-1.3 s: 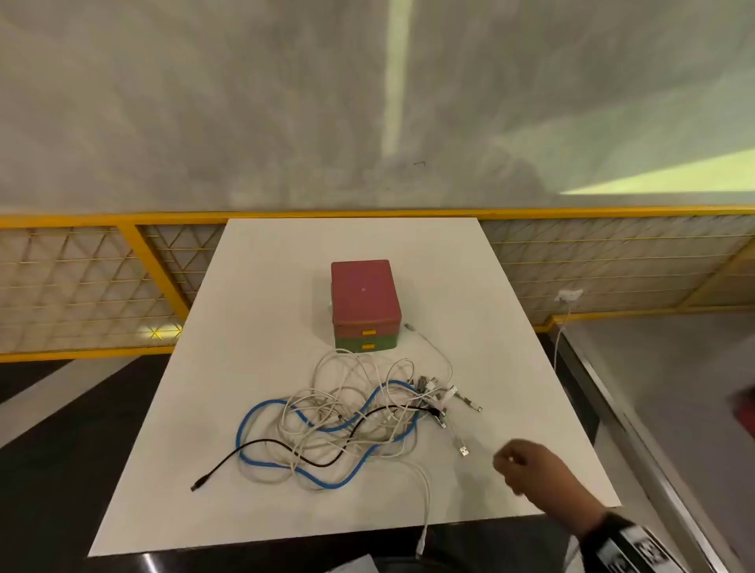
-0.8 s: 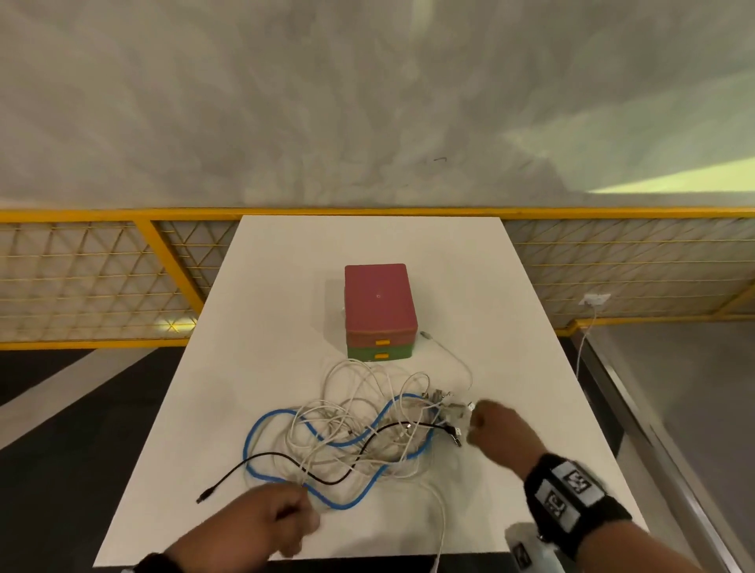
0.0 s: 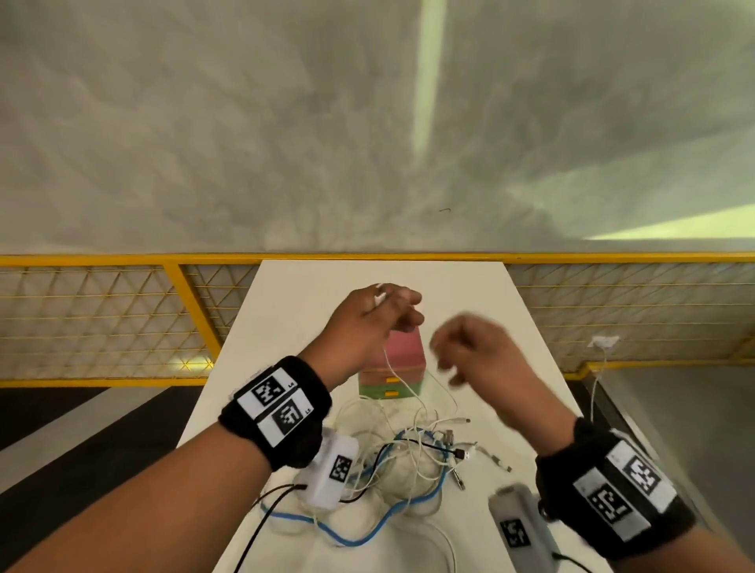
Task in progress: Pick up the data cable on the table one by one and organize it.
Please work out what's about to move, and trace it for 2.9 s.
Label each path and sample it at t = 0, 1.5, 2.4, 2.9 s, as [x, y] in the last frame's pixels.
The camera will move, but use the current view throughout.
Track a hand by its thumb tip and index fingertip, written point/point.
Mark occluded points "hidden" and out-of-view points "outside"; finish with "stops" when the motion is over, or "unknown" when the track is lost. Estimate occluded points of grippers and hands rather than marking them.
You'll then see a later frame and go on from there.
blue data cable: [350, 543] [305, 438] [334, 420] [375, 418]
short black USB cable: [375, 467] [342, 451] [350, 429] [413, 369]
white USB cable: [401, 380] [391, 455] [395, 458] [399, 438]
left hand: [405, 288]/[418, 301] [369, 527]/[359, 552] [368, 523]/[361, 544] [360, 433]/[352, 459]
right hand: [435, 344]/[433, 342] [421, 364]/[397, 373] [411, 391]/[397, 394] [396, 399]/[388, 410]

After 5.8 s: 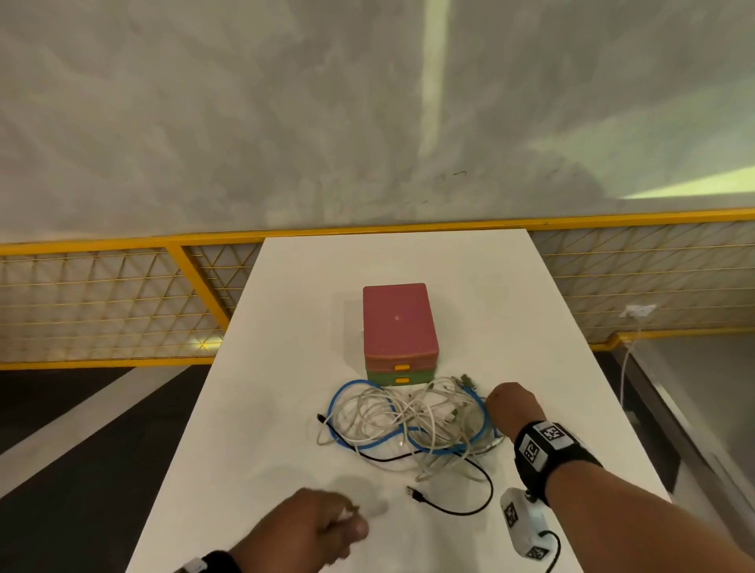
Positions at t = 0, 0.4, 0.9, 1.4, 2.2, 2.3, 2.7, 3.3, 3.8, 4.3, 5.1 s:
blue data cable: [377, 442] [473, 445] [466, 428] [398, 408] [393, 421] [392, 434] [372, 451] [353, 478] [369, 484] [355, 512] outside
short black USB cable: [454, 454] [454, 454] [454, 454] [454, 454] [454, 454] [454, 454] [365, 489] [400, 464] stops
white USB cable: [350, 514] [376, 480] [359, 461] [377, 433] [351, 439] [316, 487] [363, 340] [283, 492] [370, 374] [298, 475] [373, 466]
left hand: [367, 526]/[354, 545] [375, 379]/[410, 438] [371, 359]/[400, 371] [408, 308]/[429, 302] [370, 445]/[339, 500] [353, 494]/[307, 554] [393, 349]/[403, 359] [298, 555]/[292, 563] [406, 414]/[397, 428] [327, 527]/[291, 519] [382, 530]/[383, 518]
right hand: [497, 402]/[493, 414] [475, 413]/[491, 421] [474, 367]/[482, 379] [407, 339]/[397, 348] [428, 348]/[414, 355] [432, 356]/[422, 360] [395, 356]/[369, 359] [412, 377]/[399, 380] [406, 363]/[380, 371] [413, 368]/[403, 371] [424, 373]/[411, 377]

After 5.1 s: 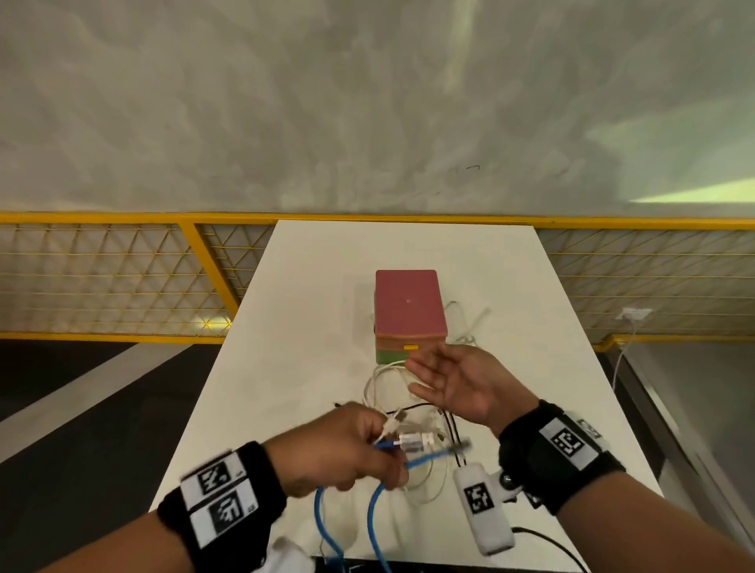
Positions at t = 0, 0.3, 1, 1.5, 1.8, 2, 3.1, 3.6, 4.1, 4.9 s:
blue data cable: [370, 520] [330, 533] [364, 498] [366, 452] [392, 429] [400, 438] [249, 510] [370, 450] [266, 548] [326, 526]
white USB cable: [392, 424] [349, 466] [347, 496] [350, 446] hidden hidden [225, 507] hidden hidden hidden
long white USB cable: hidden [412, 455] [412, 455] [427, 370] [411, 345] [425, 372] [356, 423] [427, 414] [410, 443] [431, 405]
left hand: [399, 480]/[401, 469] [354, 512]/[345, 508] [379, 394]/[390, 426] [378, 335]/[396, 349] [408, 289]/[430, 294] [431, 301]/[448, 305] [292, 385]/[266, 413] [428, 365]/[422, 368] [331, 497]/[308, 487] [399, 478]/[386, 472]
right hand: [437, 348]/[426, 351] [463, 350]/[456, 350] [435, 431]/[442, 421] [431, 366]/[433, 356] [432, 287]/[422, 281] [430, 283]/[420, 271] [462, 355]/[453, 352] [415, 341]/[384, 350] [455, 347]/[449, 345] [444, 357]/[430, 348]

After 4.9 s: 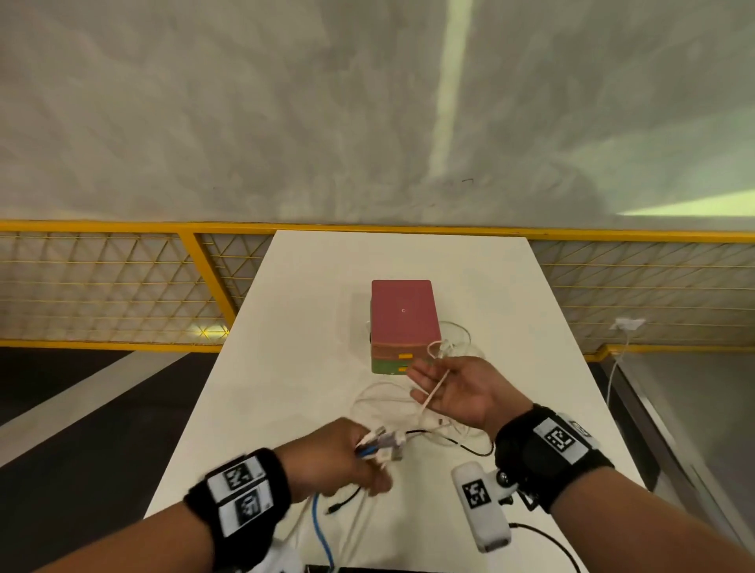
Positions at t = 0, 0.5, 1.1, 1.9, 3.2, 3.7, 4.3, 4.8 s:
blue data cable: [320, 532] [344, 480] [349, 497] [321, 495] [380, 424] [389, 412] [357, 498] [320, 493]
short black USB cable: [436, 435] [436, 435] [436, 435] [436, 435] [453, 368] [404, 357] [411, 421] [364, 495]
long white USB cable: [422, 411] [404, 460] [397, 483] [419, 548] [425, 480] [428, 475] [407, 489] [404, 539]
left hand: [392, 484]/[379, 478] [408, 380]/[405, 379] [403, 400]/[402, 406] [352, 383]/[349, 386] [409, 310]/[434, 330] [400, 284]/[412, 317] [401, 379]/[377, 417] [361, 361]/[341, 400]
right hand: [437, 366]/[424, 356] [416, 369]/[398, 371] [395, 391]/[375, 392] [427, 519]/[417, 511] [452, 318]/[459, 319] [408, 374]/[417, 370] [438, 348]/[431, 354] [408, 418]/[405, 420]

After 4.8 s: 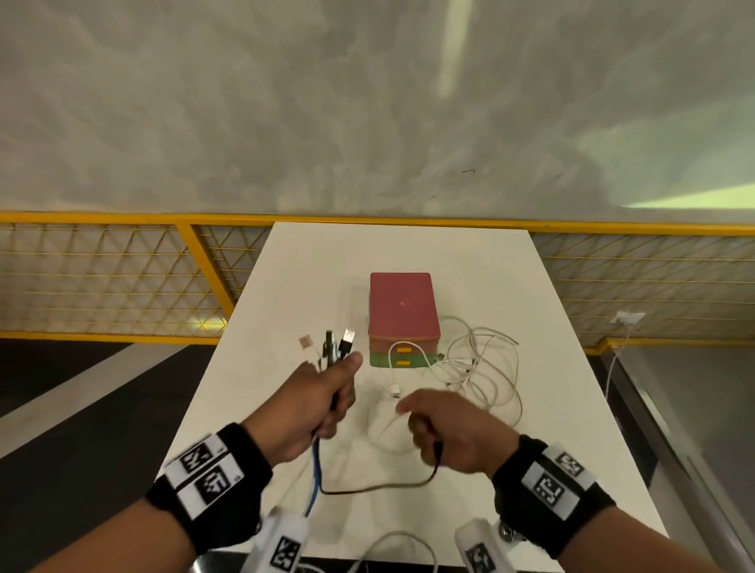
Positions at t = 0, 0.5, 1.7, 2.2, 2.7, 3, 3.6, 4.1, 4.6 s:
blue data cable: [315, 487] [341, 447] [368, 414] [391, 462] [336, 497] [301, 520] [292, 512] [340, 468] [352, 439]
short black USB cable: [360, 489] [393, 412] [401, 432] [425, 453] [297, 520] [390, 473] [349, 532] [378, 458] [380, 434]
long white USB cable: [399, 534] [423, 489] [424, 487] [429, 487] [342, 519] [347, 514] [358, 503] [368, 493] [375, 470]
white data cable: [407, 344] [405, 341] [374, 386] [412, 401] [375, 447] [431, 309] [418, 428] [451, 482] [346, 412]
left hand: [358, 355]/[337, 394] [365, 329]/[389, 359] [366, 306]/[368, 336] [392, 336]/[386, 378] [319, 424]/[322, 473] [430, 345]/[433, 340] [336, 480]/[311, 490] [368, 330]/[380, 359] [345, 300]/[362, 342]
right hand: [406, 411]/[403, 414] [422, 344]/[425, 354] [425, 418]/[414, 413] [418, 359]/[402, 381] [477, 324]/[476, 324] [430, 320]/[395, 317] [475, 344]/[463, 342] [413, 476]/[432, 490] [459, 359]/[453, 365]

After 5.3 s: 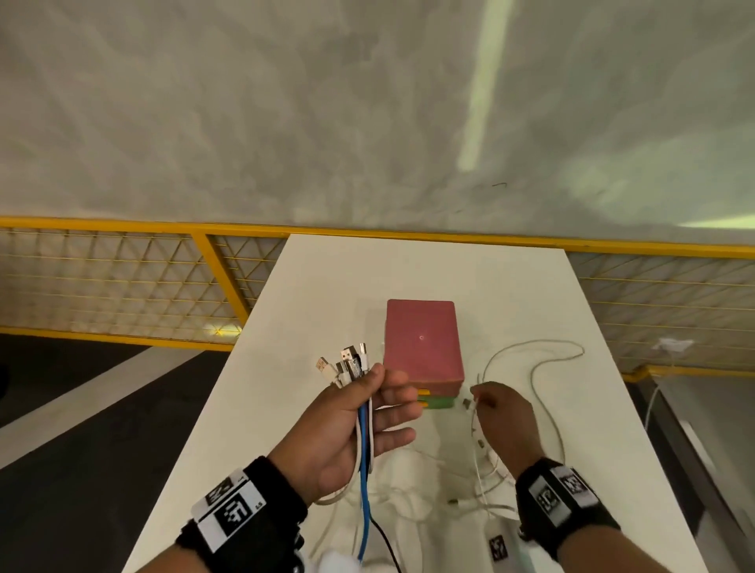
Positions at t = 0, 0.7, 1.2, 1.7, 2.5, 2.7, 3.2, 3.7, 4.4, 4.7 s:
blue data cable: [365, 490] [393, 515] [385, 543] outside outside outside [352, 566] outside outside outside
short black USB cable: [380, 532] [401, 565] outside outside outside outside [403, 421] outside outside outside
white data cable: [370, 449] [404, 461] hidden hidden hidden hidden hidden hidden hidden hidden
white charging cable: [477, 455] [395, 472] [398, 543] [405, 520] [442, 514] [439, 541] outside outside [439, 557] outside
left hand: [383, 369]/[411, 383] [412, 371]/[442, 381] [386, 371]/[407, 410] [224, 494]/[250, 514] [397, 550]/[390, 569] outside [435, 469]/[435, 467] outside outside [399, 545]/[358, 564]
right hand: [491, 402]/[471, 392] [419, 414]/[402, 403] [424, 417]/[396, 448] [501, 380]/[499, 382] [438, 405]/[427, 400] [454, 404]/[445, 398] [417, 416]/[389, 419] [433, 431]/[427, 434] [506, 487]/[480, 459] [514, 484]/[506, 475]

